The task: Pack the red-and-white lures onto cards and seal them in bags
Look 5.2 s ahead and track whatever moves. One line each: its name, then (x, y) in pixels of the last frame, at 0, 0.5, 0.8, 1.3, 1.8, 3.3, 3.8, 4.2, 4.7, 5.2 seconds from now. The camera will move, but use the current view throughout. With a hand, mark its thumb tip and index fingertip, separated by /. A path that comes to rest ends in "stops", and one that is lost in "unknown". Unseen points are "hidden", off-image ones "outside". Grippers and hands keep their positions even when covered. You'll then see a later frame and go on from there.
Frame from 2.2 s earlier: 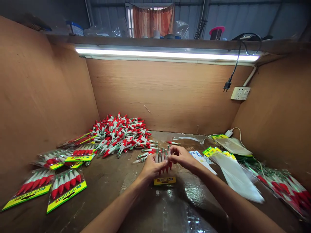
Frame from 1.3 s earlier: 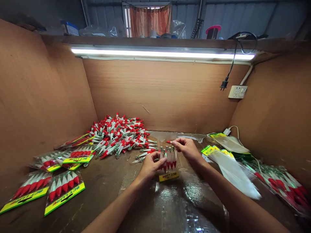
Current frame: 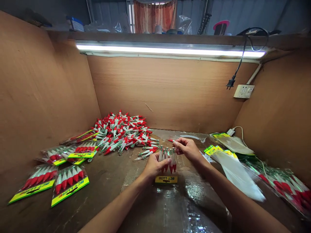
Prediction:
left hand: (172, 159)/(169, 161) (173, 160)/(170, 160) (169, 156)/(167, 157) (171, 158)/(168, 156) (170, 157)/(169, 153) (175, 171)/(174, 167) (174, 165)/(172, 162) (176, 166)/(174, 166) (175, 167)/(174, 162) (173, 163)/(170, 161)
right hand: (173, 142)/(175, 146) (171, 150)/(172, 151) (174, 147)/(175, 149) (172, 146)/(172, 148) (172, 144)/(174, 147) (168, 154)/(168, 156) (170, 153)/(170, 156) (170, 155)/(170, 158) (170, 155)/(172, 157) (171, 148)/(172, 152)

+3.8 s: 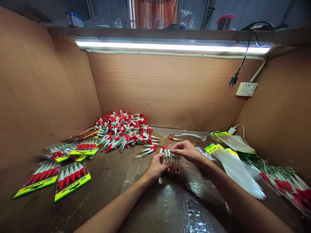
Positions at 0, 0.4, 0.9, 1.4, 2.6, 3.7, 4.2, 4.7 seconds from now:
filled lure bag with yellow header: (171, 164) (170, 163) (171, 162) (168, 162) (167, 161) (169, 159) (164, 154) (171, 161)
left hand: (175, 163)/(172, 159) (177, 163)/(175, 164) (175, 164)/(175, 160) (173, 160)/(171, 158) (174, 161)/(171, 156) (167, 153)/(169, 151) unknown
right hand: (170, 151)/(171, 153) (170, 152)/(171, 156) (171, 153)/(172, 154) (172, 145)/(172, 150) (171, 151)/(171, 151) (174, 143)/(176, 147) (173, 137)/(173, 141) (176, 144)/(179, 148)

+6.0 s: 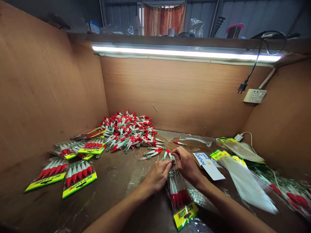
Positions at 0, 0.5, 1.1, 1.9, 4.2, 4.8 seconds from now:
filled lure bag with yellow header: (180, 197) (173, 183) (176, 193) (176, 202) (73, 143) (78, 140)
white card holder with blue lettering: (209, 166) (209, 166) (209, 166) (209, 166) (209, 166) (175, 182)
left hand: (174, 164)/(177, 169) (166, 152)/(170, 150) (176, 165)/(176, 169) (175, 183)/(176, 166) (92, 133)/(85, 126) (177, 205)/(178, 168)
right hand: (175, 152)/(174, 154) (214, 142)/(205, 137) (183, 166)/(183, 170) (183, 175)/(181, 176) (221, 187)/(211, 164) (186, 152)/(184, 149)

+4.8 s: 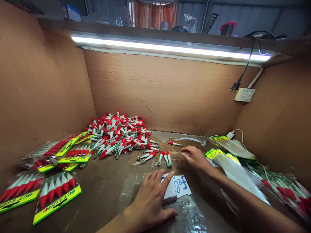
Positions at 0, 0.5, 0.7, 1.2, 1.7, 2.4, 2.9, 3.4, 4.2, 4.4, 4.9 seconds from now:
white card holder with blue lettering: (173, 188) (170, 187) (171, 188) (168, 177) (166, 182) (172, 188) (173, 190) (171, 189) (168, 189) (167, 188) (171, 188)
red-and-white lure: (175, 144) (174, 135) (178, 146) (181, 162) (179, 174) (175, 197) (177, 201) (176, 199) hidden hidden hidden
red-and-white lure: (169, 159) (169, 159) (169, 159) (169, 159) (169, 159) (169, 159) (169, 159) (180, 152) (175, 190) stops
left hand: (176, 215)/(175, 173) (166, 205)/(170, 174) (166, 202)/(169, 173) (165, 188)/(167, 165) (163, 196)/(170, 169) (164, 205)/(173, 174) (165, 209)/(173, 174) (164, 208)/(170, 173) (164, 206)/(170, 174) (164, 208)/(169, 173) (161, 208)/(168, 172)
right hand: (182, 153)/(180, 151) (174, 138)/(172, 133) (184, 144)/(181, 141) (187, 161)/(182, 160) (174, 188)/(174, 187) (175, 155)/(171, 155) (172, 158)/(169, 158) (185, 156)/(181, 158) (176, 186)/(174, 186) (176, 188)/(172, 190) (167, 153)/(162, 153)

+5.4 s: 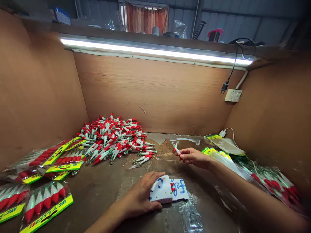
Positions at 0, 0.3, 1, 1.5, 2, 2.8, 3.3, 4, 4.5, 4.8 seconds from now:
white card holder with blue lettering: (168, 189) (168, 189) (166, 182) (168, 182) (167, 181) (165, 187) (167, 190) (167, 189) stops
red-and-white lure: (177, 151) (181, 167) (176, 174) hidden hidden hidden hidden hidden hidden hidden
red-and-white lure: (157, 159) (157, 159) (157, 159) (176, 138) (179, 147) (172, 182) hidden hidden hidden hidden
red-and-white lure: (144, 161) (144, 161) (144, 161) (144, 161) (144, 161) (144, 161) (143, 161) (183, 171) (173, 178) hidden
left hand: (157, 211)/(165, 175) (160, 209)/(165, 174) (158, 195)/(167, 169) (157, 199)/(166, 168) (157, 198)/(165, 167) (159, 207)/(163, 169) (161, 213)/(166, 175) (159, 209)/(166, 176) (161, 207)/(166, 178) (162, 207)/(167, 180)
right hand: (180, 157)/(176, 157) (187, 173)/(185, 173) (177, 178)/(177, 180) (181, 140)/(175, 137) (185, 143)/(182, 142) (171, 175)/(169, 177) (147, 159)/(146, 159) (190, 173)/(189, 174) (172, 178)/(174, 178) (172, 177)/(172, 177)

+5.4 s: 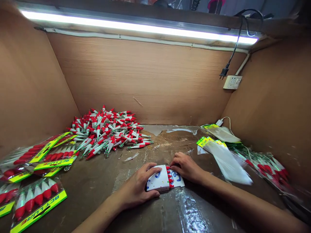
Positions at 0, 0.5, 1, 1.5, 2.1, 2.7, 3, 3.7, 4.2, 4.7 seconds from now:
white card holder with blue lettering: (163, 179) (162, 179) (164, 178) (164, 178) (164, 180) (164, 180) (170, 180) (181, 166) (183, 161) (184, 168)
empty clear bag with yellow header: (225, 160) (225, 160) (224, 159) (221, 157) (146, 160) (128, 160) (136, 161) (141, 155) (150, 163) (157, 173)
left hand: (157, 195)/(162, 171) (157, 194)/(162, 170) (157, 194)/(163, 170) (159, 194)/(161, 164) (141, 154)/(140, 158) (131, 149)/(131, 157) (133, 153)/(137, 155) (139, 158)/(142, 147) (148, 168)/(153, 157) (152, 176)/(161, 169)
right hand: (171, 167)/(171, 167) (169, 168)/(168, 169) (209, 150)/(213, 151) (213, 141)/(213, 144) (164, 159)/(165, 159) (157, 163)/(155, 151) (152, 205)/(142, 178) (191, 178)/(183, 156) (195, 173)/(186, 152) (199, 183)/(186, 159)

